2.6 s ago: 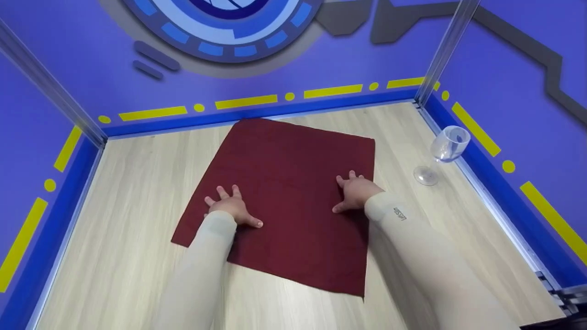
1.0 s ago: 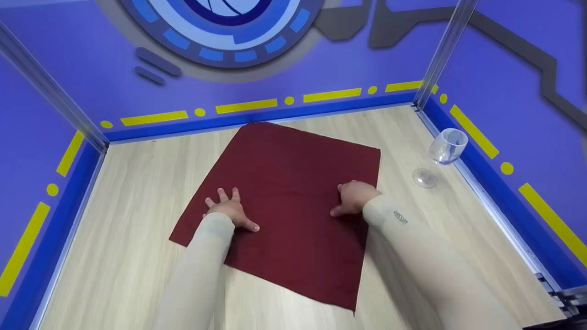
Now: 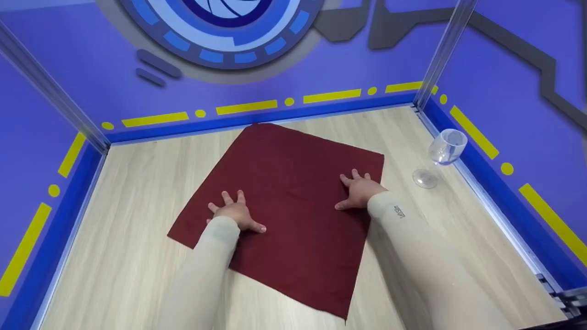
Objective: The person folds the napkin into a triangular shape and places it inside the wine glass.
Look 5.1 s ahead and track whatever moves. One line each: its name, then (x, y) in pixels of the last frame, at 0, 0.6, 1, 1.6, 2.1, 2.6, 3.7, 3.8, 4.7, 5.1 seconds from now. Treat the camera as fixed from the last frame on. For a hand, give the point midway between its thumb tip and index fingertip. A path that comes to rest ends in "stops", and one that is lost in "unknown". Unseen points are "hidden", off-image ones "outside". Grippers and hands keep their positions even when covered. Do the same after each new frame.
right hand: (341, 194) (341, 195) (341, 196) (342, 197) (350, 186) (351, 190) (346, 200) (344, 209) (352, 217) (355, 214)

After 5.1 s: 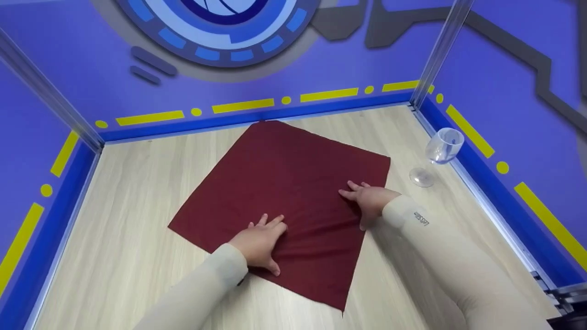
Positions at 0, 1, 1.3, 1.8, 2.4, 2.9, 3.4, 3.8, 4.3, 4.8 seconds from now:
dark red cloth napkin: (289, 200) (288, 194) (288, 190) (287, 188) (287, 187) (287, 187) (289, 188) (289, 187) (288, 185) (287, 183)
left hand: (287, 255) (274, 228) (263, 218) (255, 210) (270, 222) (277, 229) (273, 231) (272, 233) (272, 221) (281, 218)
right hand: (353, 213) (358, 201) (355, 191) (351, 179) (333, 204) (332, 211) (332, 213) (333, 213) (323, 205) (327, 201)

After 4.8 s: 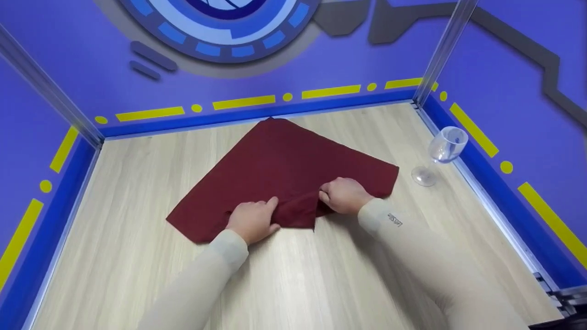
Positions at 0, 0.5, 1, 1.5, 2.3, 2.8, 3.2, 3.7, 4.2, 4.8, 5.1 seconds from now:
left hand: (281, 217) (278, 210) (286, 205) (285, 199) (289, 193) (287, 196) (286, 202) unknown
right hand: (328, 200) (312, 197) (315, 199) (303, 195) (302, 192) (302, 195) (302, 200) (304, 204) (306, 207) (302, 186) (302, 191)

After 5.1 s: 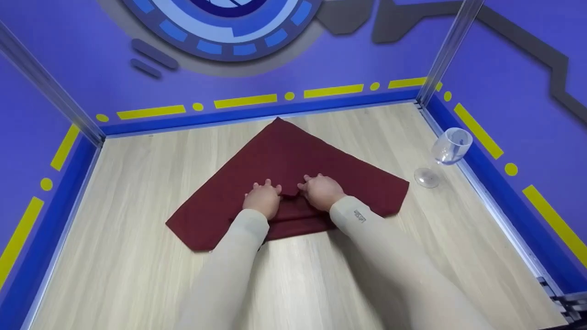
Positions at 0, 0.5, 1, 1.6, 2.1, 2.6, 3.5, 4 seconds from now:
dark red cloth napkin: (289, 186) (289, 186) (289, 188) (290, 193) (290, 193) (290, 193) (290, 197) (291, 200)
right hand: (303, 192) (303, 191) (305, 194) (305, 199) (302, 178) (302, 185) (304, 188) (305, 190)

